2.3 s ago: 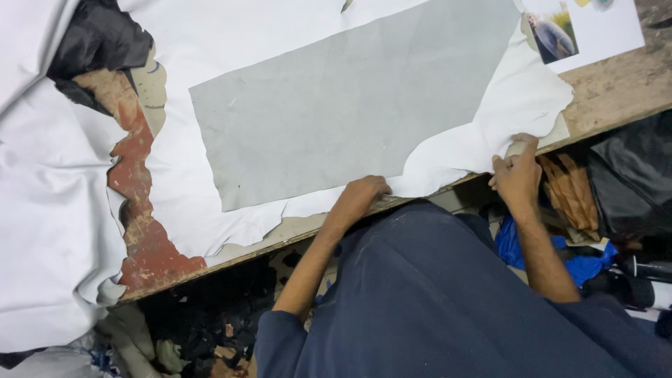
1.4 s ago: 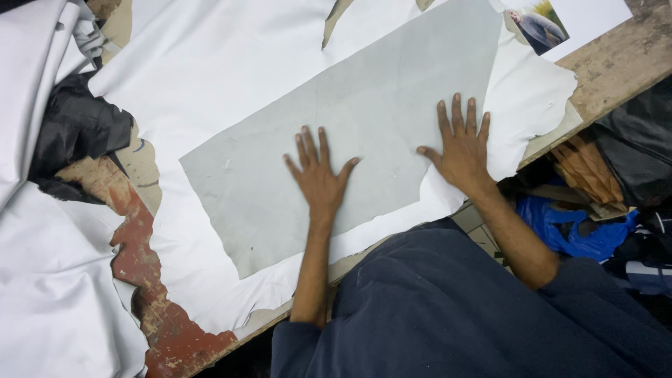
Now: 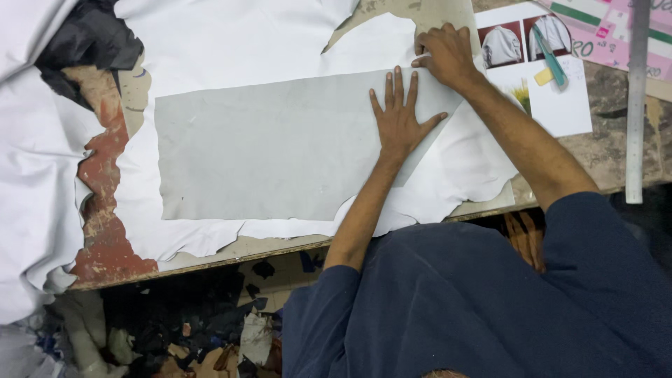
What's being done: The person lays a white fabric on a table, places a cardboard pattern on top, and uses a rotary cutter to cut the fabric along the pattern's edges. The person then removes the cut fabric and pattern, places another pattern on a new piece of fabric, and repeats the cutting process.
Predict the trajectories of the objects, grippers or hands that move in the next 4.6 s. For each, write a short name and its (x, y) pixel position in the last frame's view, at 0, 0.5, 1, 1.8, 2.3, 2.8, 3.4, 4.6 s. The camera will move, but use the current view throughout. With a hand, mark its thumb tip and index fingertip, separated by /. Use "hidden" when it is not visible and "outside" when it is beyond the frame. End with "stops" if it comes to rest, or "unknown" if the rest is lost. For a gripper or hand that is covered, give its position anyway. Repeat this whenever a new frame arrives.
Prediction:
grey pattern piece: (294, 145) (303, 143) (303, 143) (303, 143) (303, 143) (315, 139) stops
left hand: (447, 116)/(414, 72) (447, 122)/(415, 79) (446, 123)/(421, 82) (446, 124)/(421, 82) (446, 120)/(422, 79) (456, 108)/(432, 67) (420, 101)/(405, 69) (425, 94)/(407, 62)
right hand: (410, 60)/(420, 53) (423, 54)/(425, 56) (433, 62)/(445, 49) (447, 45)/(454, 42) (479, 43)/(474, 36) (460, 126)/(460, 102) (437, 136)/(445, 103) (441, 125)/(446, 96)

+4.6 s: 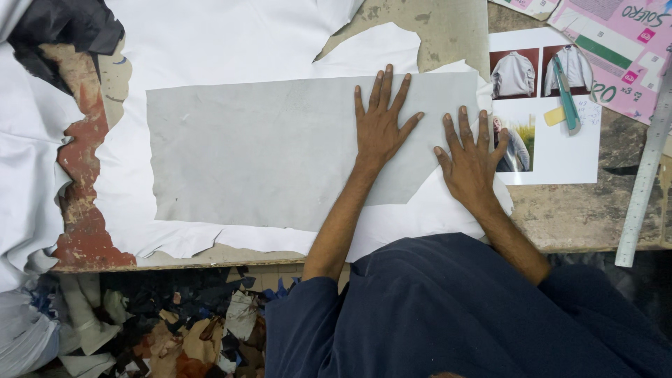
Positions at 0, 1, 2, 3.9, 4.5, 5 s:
left hand: (423, 115)/(408, 77) (421, 104)/(402, 65) (220, 149)/(185, 135) (171, 153)/(178, 141) (184, 181)/(184, 168) (201, 177)/(187, 160)
right hand: (436, 151)/(447, 119) (437, 145)/(448, 112) (409, 148)/(416, 111) unknown

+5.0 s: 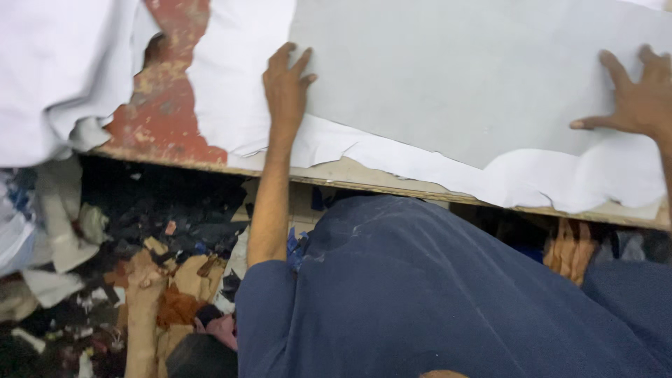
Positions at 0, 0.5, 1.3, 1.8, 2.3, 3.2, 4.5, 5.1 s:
grey pattern piece: (467, 73) (439, 62) (468, 74) (496, 90) (492, 90) (442, 65) stops
teal cutter knife: outside outside outside outside outside outside outside (667, 49)
left hand: (314, 79)/(308, 51) (300, 89)/(297, 60) (462, 170)/(470, 143) (453, 130)/(451, 125) (453, 120)/(446, 127) (534, 119)/(540, 103) (611, 105)/(654, 62) (631, 83)/outside
right hand: (568, 128)/(605, 48) (562, 132)/(596, 58) (582, 157)/(578, 140) (565, 107)/(564, 104) (556, 112)/(547, 112) outside outside/(669, 86) (654, 56)/(655, 66)

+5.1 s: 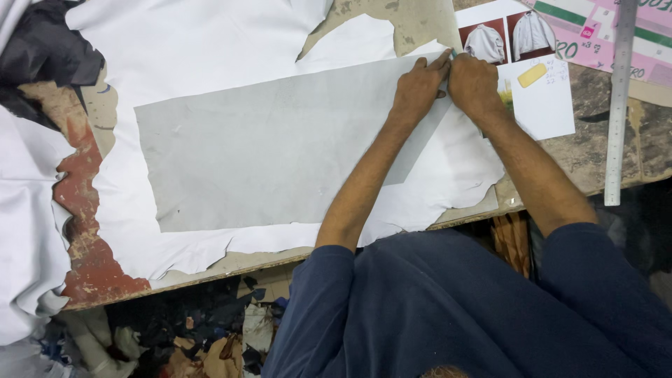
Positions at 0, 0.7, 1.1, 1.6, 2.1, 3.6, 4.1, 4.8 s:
teal cutter knife: (454, 59) (477, 90) (494, 127) (462, 106) (464, 104) (474, 142) (379, 167) (347, 195)
left hand: (442, 95)/(453, 56) (439, 95)/(445, 56) (414, 107)/(438, 80) (422, 132)/(449, 92) (419, 154)/(459, 93) (425, 140)/(445, 94) (327, 197)/(306, 190) (336, 198)/(311, 191)
right hand: (452, 64)/(460, 70) (484, 94)/(493, 94) (509, 135)/(502, 135) (454, 111)/(466, 96) (460, 109)/(471, 98) (491, 149)/(484, 136) (395, 159)/(377, 159) (359, 179)/(344, 190)

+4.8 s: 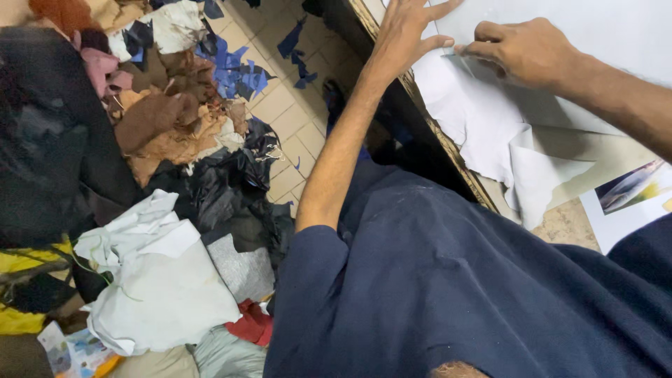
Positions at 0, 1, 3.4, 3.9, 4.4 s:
teal cutter knife: (470, 56) (502, 71) outside (461, 64) (479, 95)
left hand: (452, 44)/outside (446, 41)/(434, 13) unknown
right hand: (487, 65)/(465, 50) (513, 88)/(504, 69) outside (458, 75)/(455, 51) (473, 114)/(481, 81)

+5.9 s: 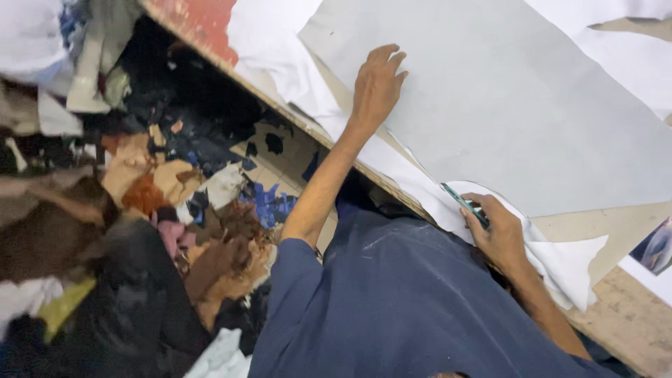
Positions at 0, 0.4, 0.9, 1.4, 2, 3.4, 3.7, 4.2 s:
white fabric sheet: (278, 47) (278, 47) (278, 47) (278, 47) (278, 47) outside outside outside
teal cutter knife: (466, 206) (451, 166) outside outside outside (597, 74) (591, 80) (638, 130)
left hand: (403, 76)/(402, 55) (429, 3)/outside (435, 12)/outside (438, 21)/outside (422, 19)/outside (566, 32)/(592, 3) (568, 45)/(572, 31) (564, 32)/(566, 25)
right hand: (464, 210)/(467, 197) (449, 174)/(458, 160) outside outside outside (583, 70)/(579, 57) (577, 77)/(575, 64) (616, 126)/(618, 107)

